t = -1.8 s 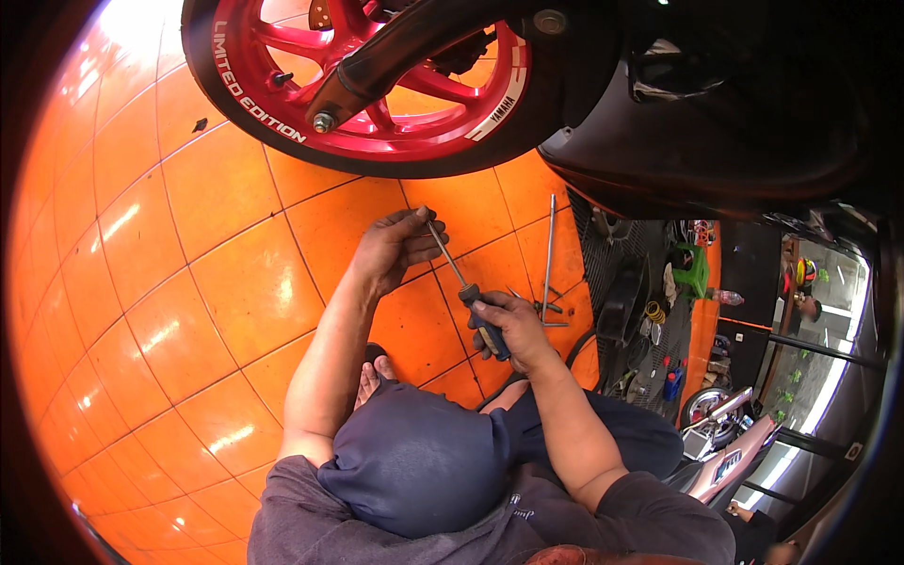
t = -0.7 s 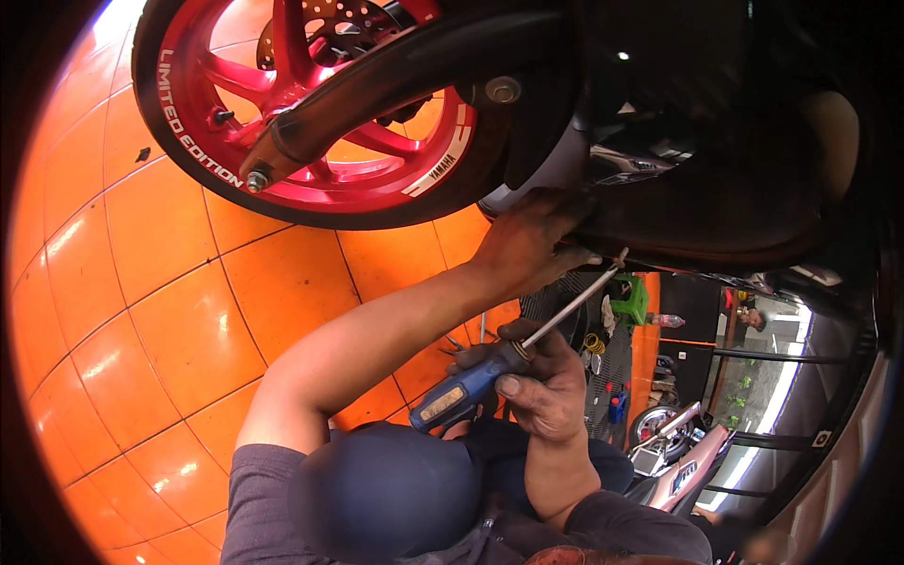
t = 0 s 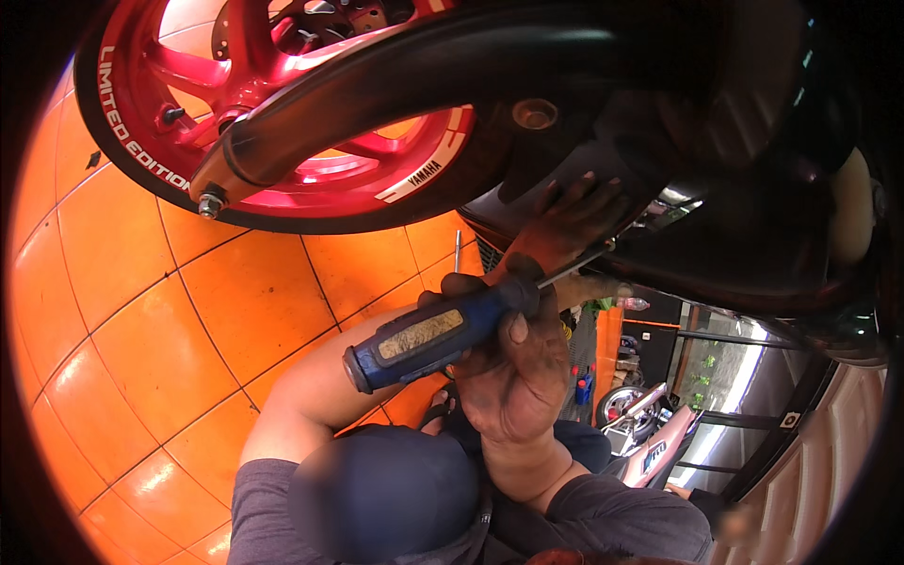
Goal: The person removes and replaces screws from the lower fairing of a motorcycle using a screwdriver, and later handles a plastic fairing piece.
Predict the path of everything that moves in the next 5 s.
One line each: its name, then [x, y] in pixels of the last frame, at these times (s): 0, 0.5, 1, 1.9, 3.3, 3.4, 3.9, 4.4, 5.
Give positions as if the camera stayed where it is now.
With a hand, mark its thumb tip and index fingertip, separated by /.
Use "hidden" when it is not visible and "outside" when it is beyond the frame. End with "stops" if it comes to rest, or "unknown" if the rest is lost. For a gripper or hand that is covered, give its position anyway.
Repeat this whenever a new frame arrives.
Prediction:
blue-handled screwdriver: [511, 297] [525, 366] [497, 360] [431, 352] stops
small metal screw: [610, 244] [630, 280] [524, 317] hidden hidden hidden hidden hidden hidden
left hand: [565, 297]/[573, 248] [600, 286]/[612, 234] [415, 258]/[412, 231] [472, 245]/[462, 206] [666, 66]/[645, 43] [665, 68]/[645, 43] [639, 173]/[611, 130] [656, 190]/[636, 155] [672, 160]/[634, 101]
right hand: [513, 321]/[518, 253] [496, 370]/[508, 292] [486, 352]/[487, 344] [493, 293]/[500, 292] [606, 317]/[622, 300] [617, 322]/[636, 301] [662, 287]/[701, 287] [674, 287]/[698, 306] [675, 419]/[704, 388]

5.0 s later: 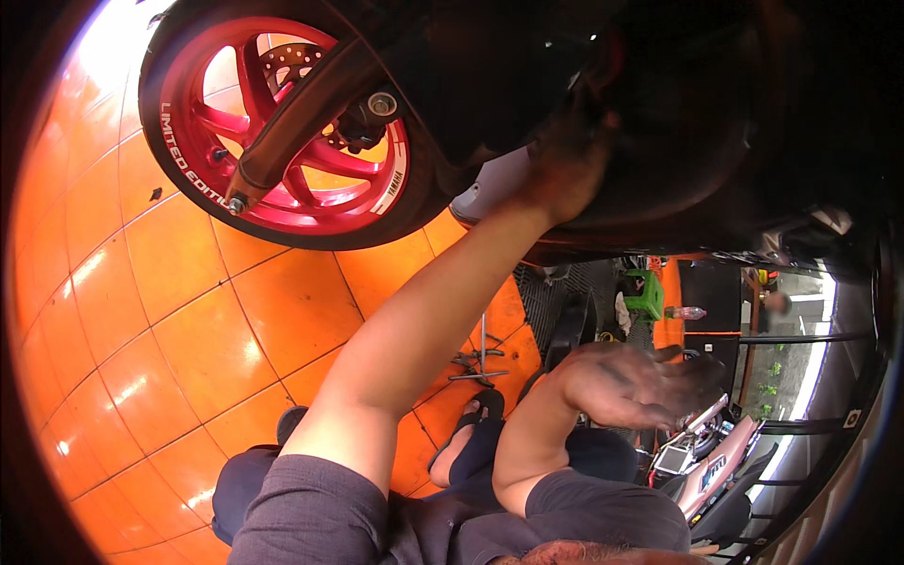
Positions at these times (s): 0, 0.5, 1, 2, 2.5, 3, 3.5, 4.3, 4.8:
blue-handled screwdriver: [459, 355] [459, 355] [459, 355] [459, 355] [459, 355] [436, 349] [435, 315] [480, 321] [418, 303]
small metal screw: hidden hidden hidden [459, 297] [449, 278] [429, 263] [431, 236] [467, 230] [500, 193]
left hand: [625, 120]/[588, 78] [564, 121]/[559, 112] [474, 197]/[480, 190] [448, 177]/[463, 180] [417, 273]/[417, 281] [430, 260]/[431, 268] [430, 234]/[434, 242] [467, 221]/[478, 231] [503, 175]/[520, 189]
right hand: [680, 404]/[722, 369] [694, 258]/[732, 249] [648, 248]/[652, 216] [524, 264]/[561, 243] [444, 283]/[447, 278] [436, 303]/[445, 301] [421, 317]/[430, 297] [493, 301]/[460, 297] [464, 271]/[430, 262]

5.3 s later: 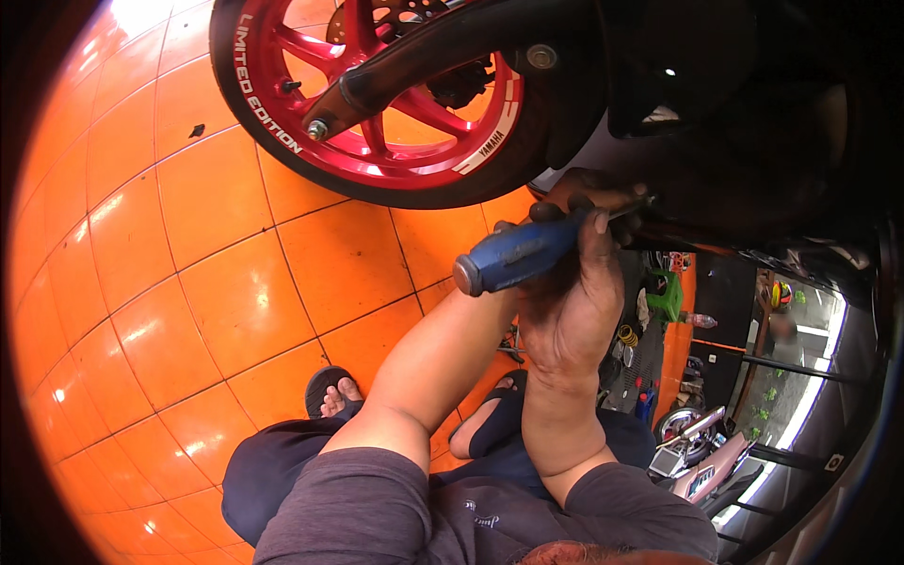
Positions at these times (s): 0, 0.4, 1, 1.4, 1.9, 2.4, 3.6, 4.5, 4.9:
blue-handled screwdriver: [568, 234] [577, 205] [576, 155] [593, 183] [614, 193] [608, 199] [625, 216] [564, 242] hidden
small metal screw: [648, 199] [652, 194] [667, 193] [679, 202] [679, 207] [681, 213] [690, 224] hidden hidden
left hand: [623, 212]/[627, 194] [620, 190]/[623, 178] [619, 194]/[619, 186] [495, 148]/[478, 182] [529, 217]/[579, 200] [558, 204]/[535, 175] [582, 244]/[584, 183] [632, 220]/[632, 192] [633, 211]/[640, 179]
right hand: [608, 221]/[578, 198] [629, 197]/[595, 174] [620, 161]/[602, 135] [635, 190]/[601, 148] [656, 203]/[614, 171] [646, 212]/[629, 180] [647, 211]/[623, 171] [611, 200]/[520, 165] [559, 196]/[494, 156]

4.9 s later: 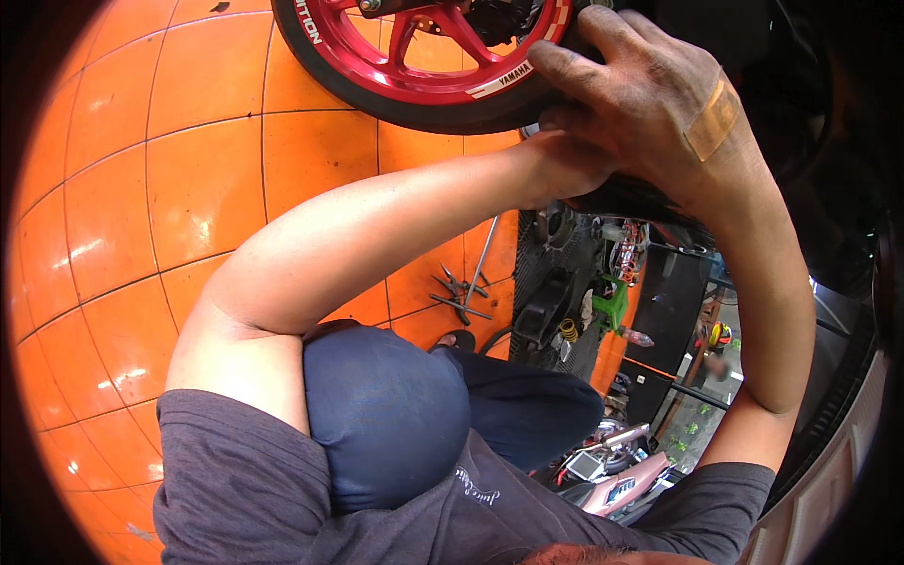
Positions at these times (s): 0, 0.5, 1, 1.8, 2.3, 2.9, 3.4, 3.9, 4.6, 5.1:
blue-handled screwdriver: hidden hidden hidden hidden hidden hidden [642, 289] [456, 243] [547, 266] [547, 266]
left hand: [632, 158]/[640, 139] [650, 170]/[665, 143] [667, 169]/[673, 140] [550, 204]/[538, 186] [599, 163]/[608, 151] [578, 130]/[575, 86] [501, 140]/[501, 117] [588, 149]/[605, 128] [523, 187]/[516, 188] [561, 256]/[561, 240]
right hand: [588, 102]/[543, 51] [570, 142]/[529, 76] [576, 104]/[543, 52] [575, 103]/[556, 53] [604, 101]/[618, 73] [600, 102]/[595, 87] [636, 265]/[683, 238] [481, 251]/[471, 264] [600, 189]/[608, 178] [561, 256]/[582, 238]

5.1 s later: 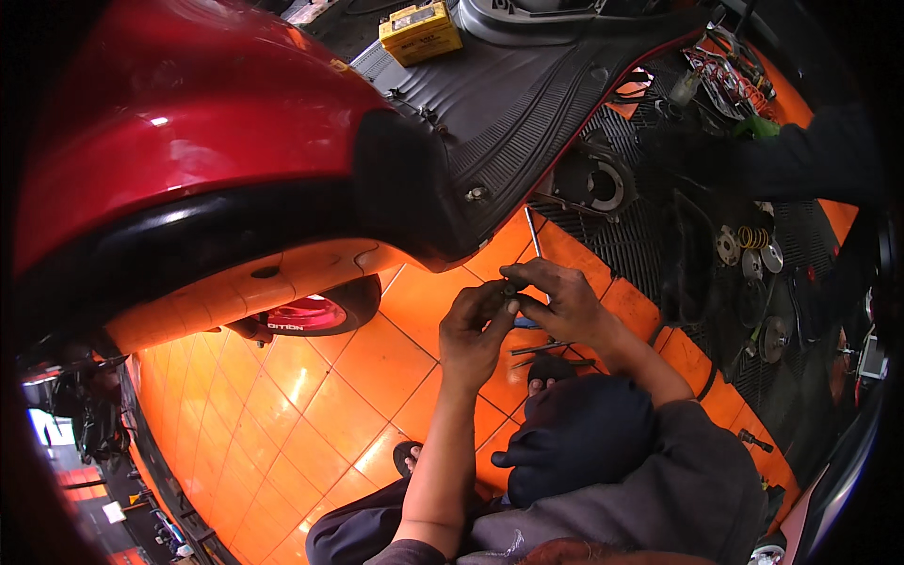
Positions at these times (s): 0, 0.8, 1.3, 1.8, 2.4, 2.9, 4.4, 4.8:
small dark fairing clip: [508, 288] [481, 317] [476, 313] [478, 309] [486, 318] [488, 319] [409, 216] [409, 215]
left hand: [511, 304]/[503, 286] [472, 318]/[488, 314] [467, 313]/[480, 313] [466, 312]/[476, 300] [476, 320]/[481, 309] [479, 320]/[485, 314] [400, 225]/[410, 219] [402, 219]/[410, 218]
right hand: [517, 300]/[505, 269] [493, 323]/[481, 312] [485, 318]/[476, 307] [485, 313]/[480, 304] [495, 317]/[487, 312] [498, 320]/[491, 314] [478, 358]/[471, 331] [454, 375]/[455, 330]

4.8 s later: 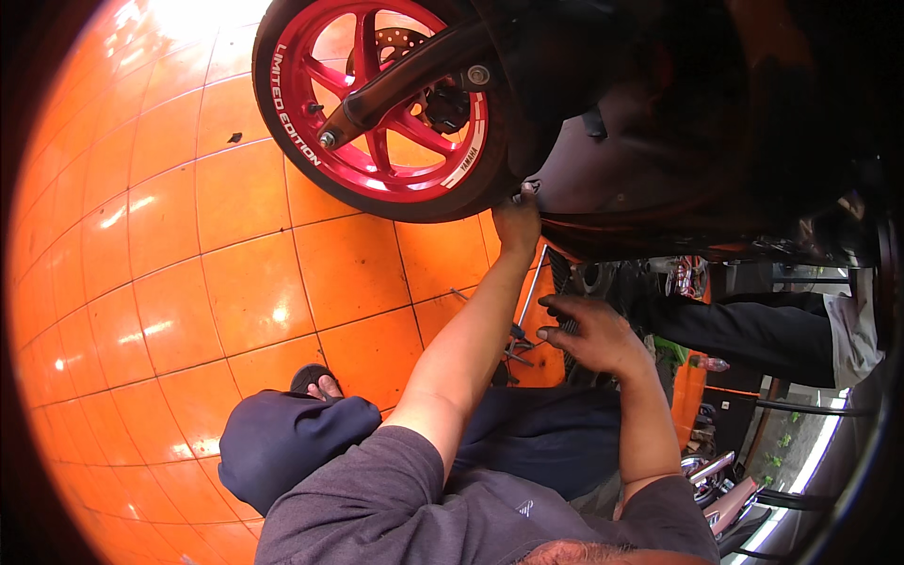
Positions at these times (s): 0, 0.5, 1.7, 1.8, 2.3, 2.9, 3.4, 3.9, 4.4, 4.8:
left hand: [529, 184]/[521, 185] [534, 181]/[525, 178] [529, 181]/[522, 173] [530, 182]/[523, 174] [535, 183]/[531, 186] [539, 187]/[532, 180] [519, 190]/[511, 184] [518, 202]/[520, 199] [539, 193]/[531, 185] [539, 188]/[534, 181]
right hand: [544, 336]/[549, 302] [559, 338]/[564, 303] [548, 326]/[548, 295] [549, 326]/[548, 294] [542, 324]/[539, 292] [542, 324]/[537, 291] [551, 288]/[557, 269] [536, 248]/[538, 234] [529, 243]/[536, 241] [531, 239]/[534, 242]

